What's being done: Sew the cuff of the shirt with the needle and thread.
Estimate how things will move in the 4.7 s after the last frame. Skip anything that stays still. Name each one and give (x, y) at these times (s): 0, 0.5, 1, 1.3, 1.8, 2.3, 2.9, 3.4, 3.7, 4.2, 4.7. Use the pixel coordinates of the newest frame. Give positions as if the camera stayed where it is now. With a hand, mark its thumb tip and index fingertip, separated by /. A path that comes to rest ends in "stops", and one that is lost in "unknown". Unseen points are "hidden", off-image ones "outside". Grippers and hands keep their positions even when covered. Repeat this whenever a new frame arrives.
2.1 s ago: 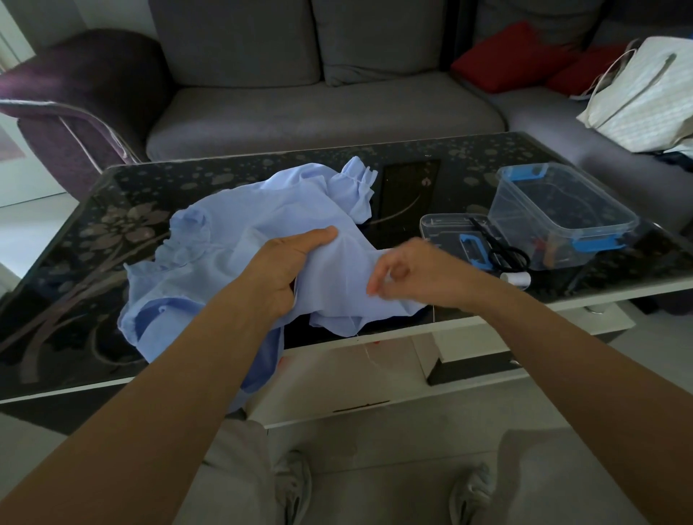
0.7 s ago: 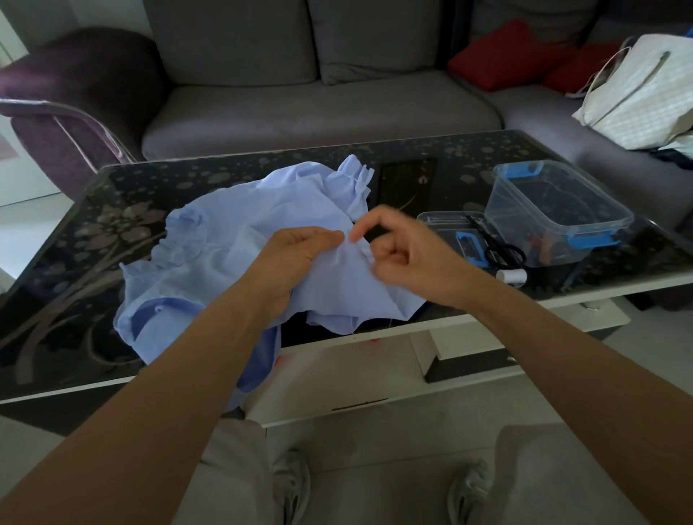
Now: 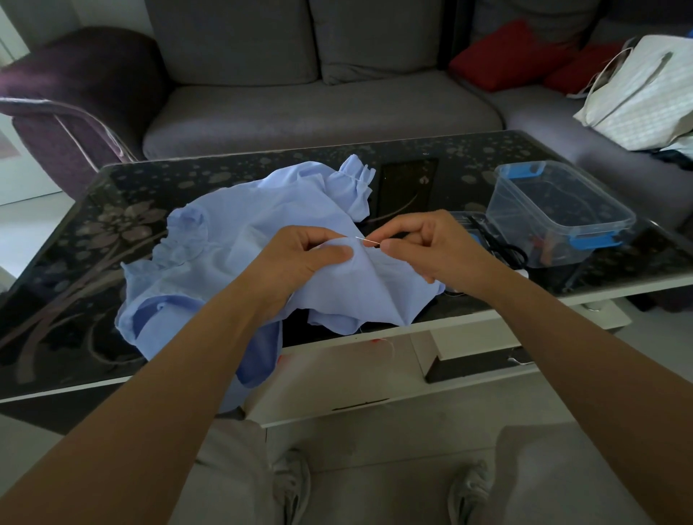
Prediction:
sewing needle with white thread: (368, 241) (371, 249) (373, 265) (369, 265) (369, 260) (369, 256) (369, 250) (372, 251) (371, 249) (371, 247) (368, 244)
left hand: (349, 243)/(356, 250) (350, 244)/(353, 249) (355, 260)/(360, 263) (356, 263)/(356, 264) (354, 251)/(348, 266) (353, 251)/(352, 263) (350, 240)/(355, 248) (354, 249)/(360, 258) (357, 250)/(365, 258) (361, 249)/(366, 255) (362, 242)/(369, 252)
right hand: (382, 240)/(367, 239) (384, 244)/(366, 243) (382, 263)/(348, 243) (381, 264)/(367, 268) (382, 256)/(366, 257) (384, 253)/(363, 255) (387, 248)/(366, 250) (384, 250)/(373, 260) (379, 246)/(377, 260) (379, 248)/(365, 241) (370, 247)/(369, 236)

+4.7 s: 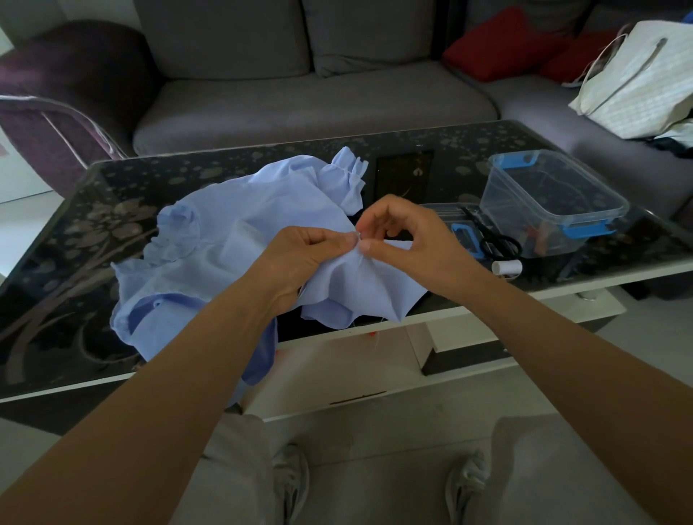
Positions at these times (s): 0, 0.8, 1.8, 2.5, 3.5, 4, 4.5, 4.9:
sewing needle with white thread: (358, 236) hidden (374, 250) (370, 243) (354, 216) (394, 224) (380, 218) (369, 214)
left hand: (353, 235)/(360, 245) (313, 220)/(320, 225) (336, 227)/(339, 232) (331, 219)/(329, 218) (342, 231)/(348, 250) (309, 237)/(312, 255) (284, 230)/(281, 248) (320, 238)/(319, 256)
right hand: (360, 239)/(359, 228) (372, 376)/(377, 383) (353, 247)/(355, 252) (348, 246)/(358, 250) (377, 231)/(353, 218) (372, 247)/(388, 266) (397, 233)/(406, 253) (379, 228)/(372, 205)

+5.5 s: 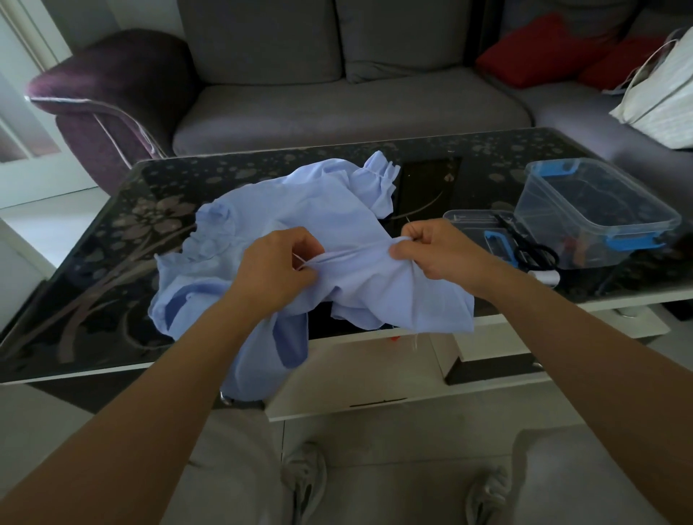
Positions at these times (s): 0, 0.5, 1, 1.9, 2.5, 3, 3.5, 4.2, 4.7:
sewing needle with white thread: (408, 222) (414, 222) (419, 230) (419, 232) (425, 218) (398, 251) (398, 256) (400, 258) (395, 276)
left hand: (312, 267)/(320, 256) (310, 230)/(314, 252) (350, 239)/(354, 241) (380, 247)/(382, 242) (378, 243)/(384, 244) (375, 242)/(380, 243) (373, 241)/(377, 244) (373, 244)/(381, 246) (378, 256)/(383, 263)
right hand: (388, 247)/(409, 255) (389, 245)/(406, 256) (391, 252)/(407, 266) (394, 256)/(400, 267) (418, 240)/(407, 244) (414, 244)/(398, 249) (415, 252)/(399, 260) (414, 254)/(392, 255) (412, 276)/(379, 263)

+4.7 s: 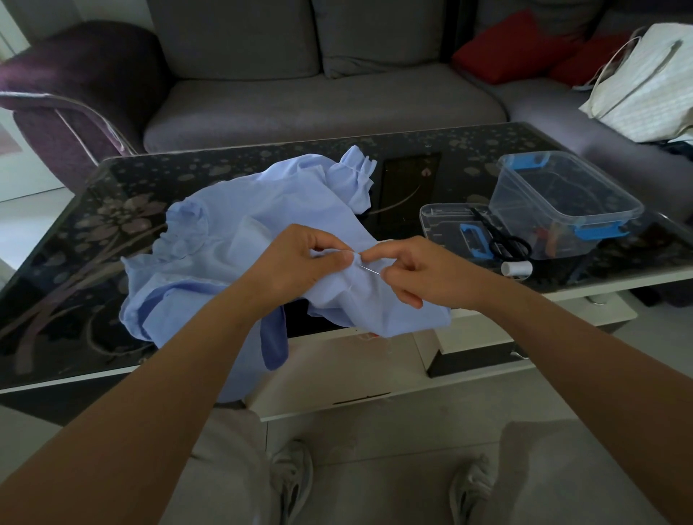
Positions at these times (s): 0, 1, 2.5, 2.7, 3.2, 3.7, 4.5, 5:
sewing needle with white thread: (370, 271) (368, 258) (366, 248) (364, 250) (367, 243) (368, 235) (382, 429) (371, 243)
left hand: (352, 251)/(357, 258) (348, 243)/(354, 248) (346, 239)/(354, 242) (350, 239)/(358, 246) (356, 240)/(360, 245) (355, 235)/(356, 242) (331, 221)/(334, 231) (344, 227)/(348, 236)
right hand: (387, 270)/(353, 258) (381, 255)/(367, 260) (380, 248)/(367, 254) (373, 249)/(370, 259) (380, 241)/(366, 234) (373, 231)/(369, 221) (402, 424)/(401, 432) (346, 247)/(360, 247)

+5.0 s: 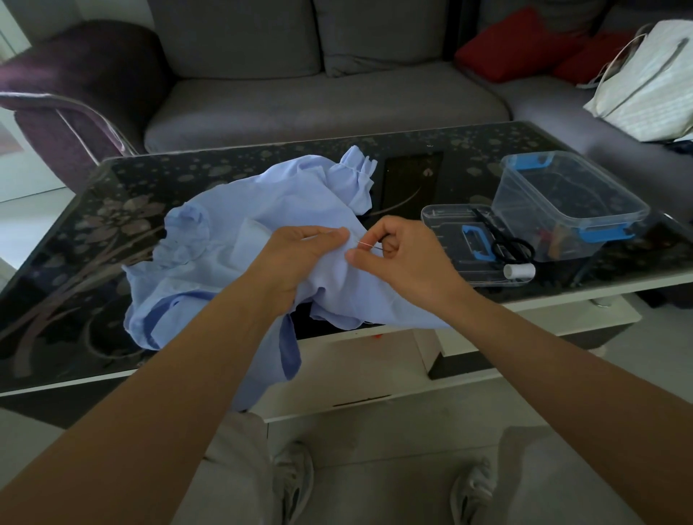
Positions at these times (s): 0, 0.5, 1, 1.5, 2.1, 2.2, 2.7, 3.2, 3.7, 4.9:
sewing needle with white thread: (370, 247) (372, 244) (373, 241) (369, 230) (364, 218) (365, 223) (366, 240) (368, 246) (366, 252) (368, 257)
left hand: (343, 230)/(347, 239) (341, 223)/(339, 234) (348, 227)/(349, 236) (345, 225)/(342, 231) (348, 231)/(348, 238) (347, 232)/(348, 240) (342, 232)/(339, 235) (343, 234)/(342, 238) (344, 238)/(343, 245) (349, 250)/(351, 251)
right hand: (345, 251)/(360, 251) (358, 364)/(360, 362) (346, 241)/(359, 248) (334, 317)/(344, 321) (382, 229)/(371, 227) (378, 235)/(370, 234) (379, 235)/(361, 237) (382, 239)/(360, 238) (377, 246)/(356, 249) (382, 254)/(367, 260)

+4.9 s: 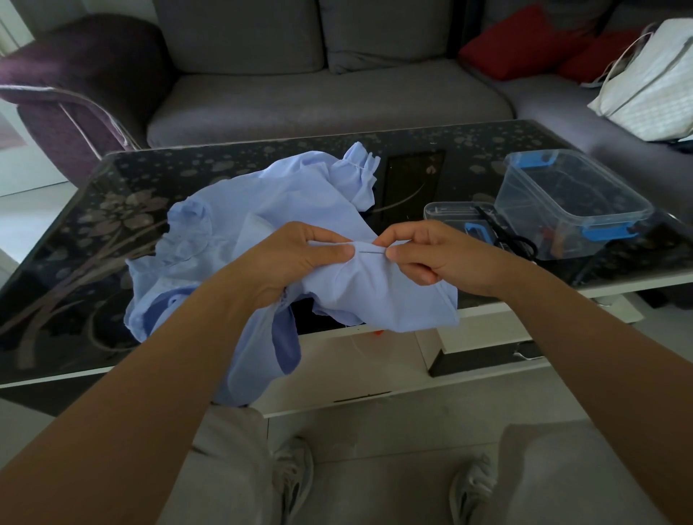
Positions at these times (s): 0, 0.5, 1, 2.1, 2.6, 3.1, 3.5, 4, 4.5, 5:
sewing needle with white thread: (371, 252) (371, 250) (369, 244) (362, 240) (375, 243) (387, 246) (376, 263) (373, 246) stops
left hand: (352, 245)/(354, 247) (358, 248)/(361, 250) (375, 246)/(367, 253) (370, 237)/(366, 249) (339, 216)/(340, 227) (341, 216)/(337, 224) (339, 216)/(333, 221) (350, 225)/(349, 233) (342, 215)/(339, 225) (344, 219)/(340, 224)
right hand: (385, 250)/(371, 256) (384, 248)/(373, 256) (376, 240)/(375, 250) (362, 234)/(363, 237) (411, 423)/(413, 434) (363, 256)/(366, 260) (360, 268)/(356, 273) (350, 253)/(356, 259) (387, 389)/(393, 388) (347, 253)/(358, 255)

